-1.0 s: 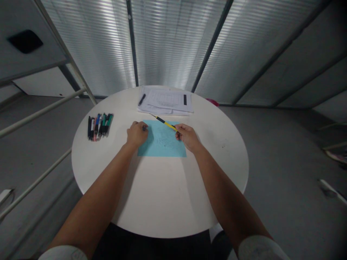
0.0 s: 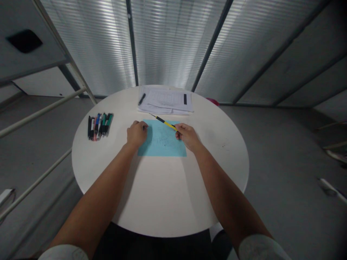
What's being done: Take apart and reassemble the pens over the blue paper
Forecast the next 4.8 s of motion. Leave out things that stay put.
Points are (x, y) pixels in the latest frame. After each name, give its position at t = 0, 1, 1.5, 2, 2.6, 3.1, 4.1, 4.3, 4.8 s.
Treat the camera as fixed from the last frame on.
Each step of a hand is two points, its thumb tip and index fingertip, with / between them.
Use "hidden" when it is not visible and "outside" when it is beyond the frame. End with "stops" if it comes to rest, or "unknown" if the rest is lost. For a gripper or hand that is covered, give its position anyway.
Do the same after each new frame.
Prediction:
thin black ink refill: (153, 116) (152, 116) (151, 118) (152, 121) (154, 118) (153, 121) stops
left hand: (145, 128)/(147, 127) (146, 121)/(149, 119) (152, 120)/(151, 122) (152, 120)/(150, 122) (148, 122)/(148, 123) (151, 128)/(153, 127) (151, 125)/(154, 121) (155, 124)/(156, 121) (151, 122)/(150, 122)

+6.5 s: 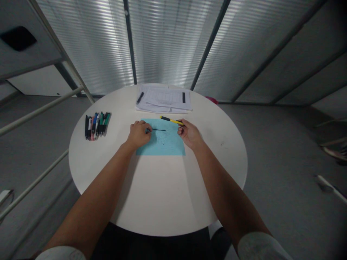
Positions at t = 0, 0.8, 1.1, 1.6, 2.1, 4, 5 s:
yellow pen barrel with black grip: (173, 121) (173, 121) (174, 120) (178, 123) (178, 123) (185, 122) (174, 126)
silver pen tip cone: (147, 131) (141, 126) (142, 126) (144, 127) (144, 128) (142, 126) (136, 125)
left hand: (148, 134)/(151, 132) (145, 126)/(148, 124) (147, 127)/(150, 126) (147, 128)/(150, 127) (148, 128)/(150, 127) (146, 126)/(149, 126) (113, 116)/(119, 118)
right hand: (181, 119)/(180, 121) (184, 117)/(181, 121) (182, 119)/(183, 120) (183, 119)/(186, 120) (184, 118)/(185, 119) (195, 114)/(193, 118) (180, 129)/(179, 127)

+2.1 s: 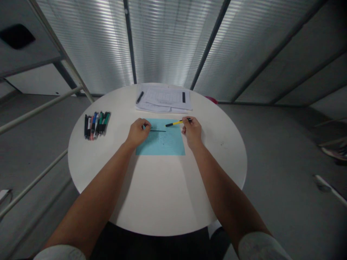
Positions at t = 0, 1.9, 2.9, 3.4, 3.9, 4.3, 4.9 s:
yellow pen barrel with black grip: (178, 123) (185, 122) (173, 126) (171, 130) stops
silver pen tip cone: (144, 127) (141, 125) (136, 125) stops
left hand: (147, 127)/(150, 127) (146, 126)/(149, 126) (113, 116)/(118, 118) (114, 116)/(117, 117) (117, 117)/(118, 117) (119, 118)/(121, 117) (122, 117)/(124, 117)
right hand: (183, 118)/(185, 119) (194, 114)/(193, 118) (180, 128)/(179, 127) (187, 124)/(187, 121) (185, 125)/(185, 121) (180, 126)/(176, 124) (173, 130)/(168, 128)

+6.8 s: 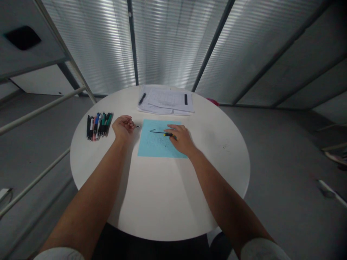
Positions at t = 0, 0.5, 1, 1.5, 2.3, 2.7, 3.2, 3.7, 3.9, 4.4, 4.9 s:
yellow pen barrel with black grip: (174, 136) (173, 137) (177, 134) (178, 132) (174, 135) (178, 131) (169, 131) (170, 131) (170, 131) (171, 133) (171, 134)
small pen spring: (152, 130) (152, 130) (152, 130) (152, 130) hidden hidden (161, 126) (160, 127) (160, 128) (160, 128) hidden
left hand: (127, 119)/(128, 118) (127, 118)/(127, 119) (124, 117)/(127, 119) (149, 130)/(152, 127) (163, 134)/(165, 135) (161, 130)/(161, 129) (160, 127)/(160, 127) (159, 128)/(160, 128) stops
right hand: (172, 137)/(165, 132) (171, 138)/(165, 133) (174, 132)/(169, 130) (175, 128)/(173, 124) (169, 132)/(167, 127) (172, 129)/(173, 123) (168, 132)/(163, 125) (169, 132)/(163, 126) (169, 133)/(163, 126) (168, 133)/(162, 127) (166, 134)/(162, 130)

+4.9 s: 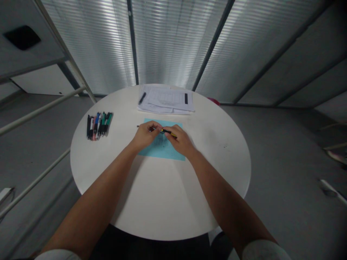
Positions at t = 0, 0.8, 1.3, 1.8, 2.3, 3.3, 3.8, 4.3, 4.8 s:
yellow pen barrel with black grip: (171, 134) (172, 134) (172, 133) (177, 124) (183, 120) (171, 135) (177, 125) (178, 125) (173, 131)
thin black ink refill: (162, 133) (162, 133) (162, 133) (162, 133) (162, 133) (161, 133) (167, 121) (166, 120) (159, 124)
right hand: (166, 134)/(162, 129) (167, 133)/(163, 129) (167, 133)/(163, 129) (175, 127)/(172, 120) (184, 123)/(181, 117) (168, 135)/(165, 133) (175, 126)/(171, 121) (175, 126)/(170, 121) (169, 130)/(165, 128)

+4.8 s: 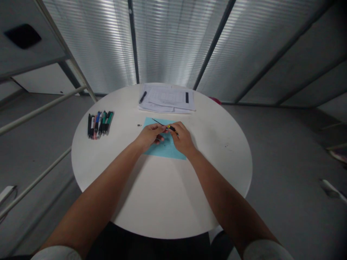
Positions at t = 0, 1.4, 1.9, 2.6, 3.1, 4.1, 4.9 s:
yellow pen barrel with black grip: (173, 130) (173, 132) (172, 131) (174, 131) (182, 123) (179, 126) (178, 127)
thin black ink refill: (160, 123) (155, 117) (157, 121) (161, 121) hidden hidden hidden
left hand: (167, 127)/(166, 130) (163, 121)/(160, 125) (163, 124)/(162, 128) (167, 127)/(165, 129) (164, 127)/(166, 125) (143, 128)/(146, 126) (151, 128)/(150, 118)
right hand: (170, 129)/(166, 127) (168, 130)/(164, 127) (169, 130)/(164, 126) (169, 130)/(167, 127) (181, 124)/(177, 121) (176, 126)/(172, 122) (174, 126)/(170, 123)

